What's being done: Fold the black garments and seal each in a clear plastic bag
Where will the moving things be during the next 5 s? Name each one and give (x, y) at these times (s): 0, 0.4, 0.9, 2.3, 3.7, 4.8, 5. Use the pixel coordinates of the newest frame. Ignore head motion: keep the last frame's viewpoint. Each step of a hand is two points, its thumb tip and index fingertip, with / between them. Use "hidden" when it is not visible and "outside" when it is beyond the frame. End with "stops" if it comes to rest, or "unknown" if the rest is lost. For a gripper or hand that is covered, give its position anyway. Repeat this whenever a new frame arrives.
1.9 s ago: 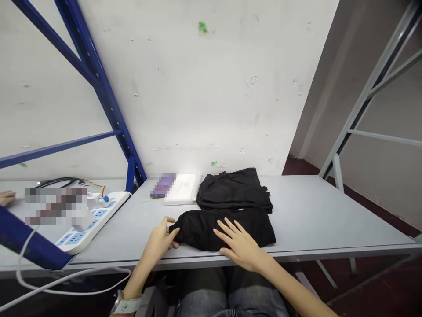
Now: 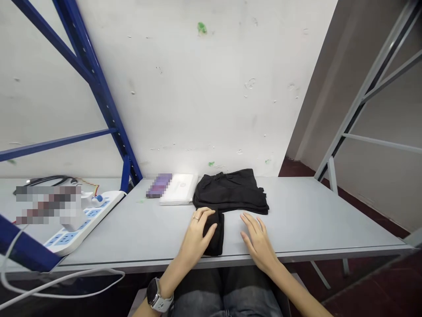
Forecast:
black garment: (212, 232) (219, 233) (228, 236) (236, 228) (232, 230) (228, 224) (229, 230)
clear plastic bag with logo: (178, 188) (178, 188) (179, 190) (191, 244) (199, 234) (206, 227) (207, 229)
left hand: (214, 225)/(216, 214) (223, 235)/(223, 219) (189, 211)/(189, 202) (207, 250)/(210, 257) (216, 240)/(221, 242) (218, 241)/(227, 225) (215, 241)/(227, 226)
right hand: (243, 233)/(240, 216) (232, 247)/(227, 225) (236, 242)/(232, 240) (233, 239)/(230, 219) (225, 256)/(212, 237) (207, 249)/(201, 234) (202, 252)/(198, 231)

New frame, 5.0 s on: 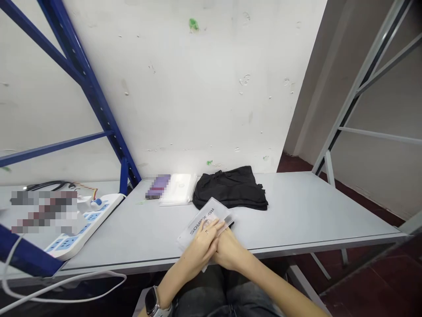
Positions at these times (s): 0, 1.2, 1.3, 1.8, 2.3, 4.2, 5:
black garment: (229, 226) (242, 236) (235, 235) (224, 238) hidden hidden hidden
clear plastic bag with logo: (206, 226) (235, 226) (232, 227) (223, 229) (221, 227) (279, 191) (278, 190)
left hand: (216, 238)/(227, 223) (211, 249)/(218, 257) (206, 246)/(214, 253) (187, 241)/(199, 240) (220, 235)/(221, 217) unknown
right hand: (203, 249)/(198, 230) (223, 257)/(219, 258) (233, 249)/(230, 252) (255, 245)/(251, 240) (222, 239)/(217, 219) (270, 195)/(273, 185) (256, 192)/(251, 190)

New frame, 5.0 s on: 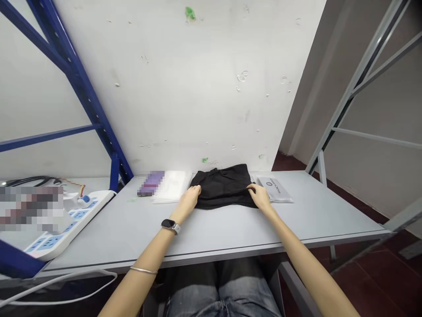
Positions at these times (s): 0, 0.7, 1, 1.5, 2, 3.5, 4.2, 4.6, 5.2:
clear plastic bag with logo: (273, 189) (273, 189) (273, 189) (268, 183) stops
black garment: (224, 187) (219, 192) (219, 215) (218, 217) (216, 214) (210, 224) (210, 227) (211, 224) (197, 226)
left hand: (199, 193)/(202, 194) (185, 195)/(189, 195) (178, 238)/(181, 239) (179, 241)/(188, 234) (176, 240)/(181, 237) (161, 217)/(162, 212) (209, 226)/(213, 209) (191, 223)/(192, 221) (172, 219)/(171, 207)
right hand: (251, 190)/(245, 188) (258, 197)/(250, 194) (263, 223)/(259, 216) (265, 190)/(263, 185) (249, 248)/(240, 223) (211, 247)/(204, 225) (219, 234)/(215, 212) (222, 231)/(219, 231) (230, 230)/(225, 214)

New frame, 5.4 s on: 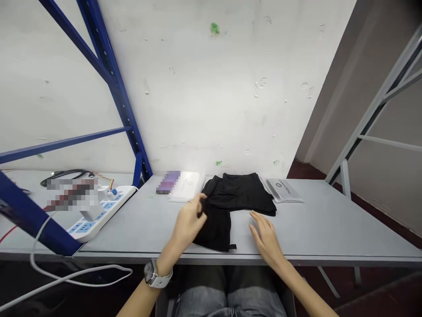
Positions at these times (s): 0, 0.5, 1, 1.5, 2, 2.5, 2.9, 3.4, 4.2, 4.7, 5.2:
black garment: (214, 226) (217, 228) (221, 230) (236, 232) (237, 231) (242, 228) (232, 229) (230, 231) (227, 229) (226, 230) (226, 232)
clear plastic bag with logo: (187, 186) (187, 186) (187, 186) (181, 198) (166, 232) (180, 235) (196, 232) stops
left hand: (200, 215)/(206, 202) (217, 220)/(221, 211) (209, 211)/(212, 200) (185, 220)/(188, 213) (186, 227)/(183, 232) (194, 240)/(194, 247) (212, 234)/(218, 233) (213, 234)/(214, 240) (215, 233)/(216, 239) (213, 232)/(218, 225) (211, 230)/(216, 224)
right hand: (252, 226)/(249, 213) (250, 228)/(247, 215) (226, 248)/(219, 230) (234, 250)/(232, 228) (223, 254)/(225, 222) (237, 243)/(228, 223) (224, 246)/(216, 226) (230, 252)/(216, 234) (221, 249)/(208, 232) (218, 250)/(207, 232) (219, 251)/(205, 234)

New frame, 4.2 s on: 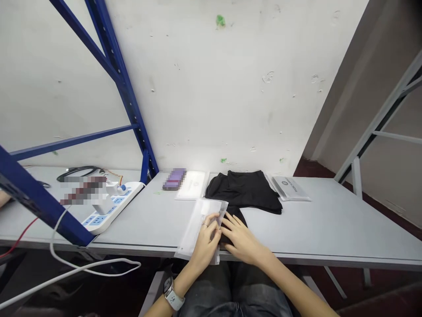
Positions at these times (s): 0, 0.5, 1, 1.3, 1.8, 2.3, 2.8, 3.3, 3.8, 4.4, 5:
black garment: (233, 226) (231, 227) (231, 229) (228, 230) (228, 227) (227, 223) (239, 234) (229, 234) (238, 231) (243, 234) (242, 235)
clear plastic bag with logo: (202, 229) (201, 228) (201, 227) (199, 228) (203, 220) (205, 218) (218, 224) (222, 221) (233, 225) (238, 225) (239, 225)
left hand: (220, 230)/(222, 236) (219, 229)/(223, 222) (217, 227)/(221, 220) (217, 227)/(221, 214) (216, 228)/(217, 211) (217, 226)/(221, 211) (226, 239)/(236, 225) (219, 238)/(226, 239) (230, 254)/(231, 251) (212, 247)/(218, 248) (211, 243)/(213, 248)
right hand: (226, 246)/(214, 228) (224, 247)/(212, 229) (225, 248)/(211, 230) (220, 252)/(206, 238) (220, 243)/(215, 216) (209, 229)/(204, 216) (225, 254)/(216, 234) (217, 241)/(210, 224) (232, 236)/(229, 219) (226, 266)/(222, 245) (218, 248)/(215, 247)

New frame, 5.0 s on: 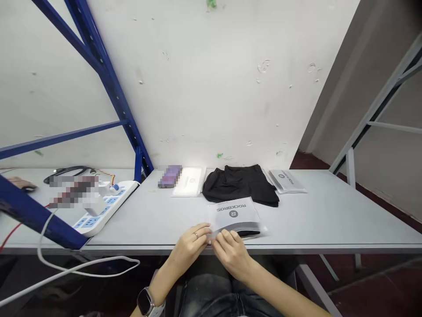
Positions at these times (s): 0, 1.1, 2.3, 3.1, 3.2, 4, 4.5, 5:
black garment: (239, 229) (230, 230) (238, 250) hidden hidden hidden hidden hidden
clear plastic bag with logo: (236, 219) (229, 223) (242, 245) (289, 178) stops
black garment: (240, 184) (240, 184) (240, 184) (240, 184) (239, 183) (237, 218) (240, 227) (236, 216)
left hand: (208, 239)/(211, 244) (226, 220)/(228, 206) (212, 218)/(216, 208) (208, 206)/(216, 200) (210, 199)/(216, 195) (189, 230)/(196, 232) (192, 237)/(191, 244) (196, 204)/(192, 203)
right hand: (216, 243)/(212, 242) (232, 226)/(226, 207) (270, 260)/(247, 246) (284, 190)/(280, 178) (274, 195)/(270, 184) (281, 241)/(279, 238) (295, 245)/(289, 248) (268, 193)/(268, 188)

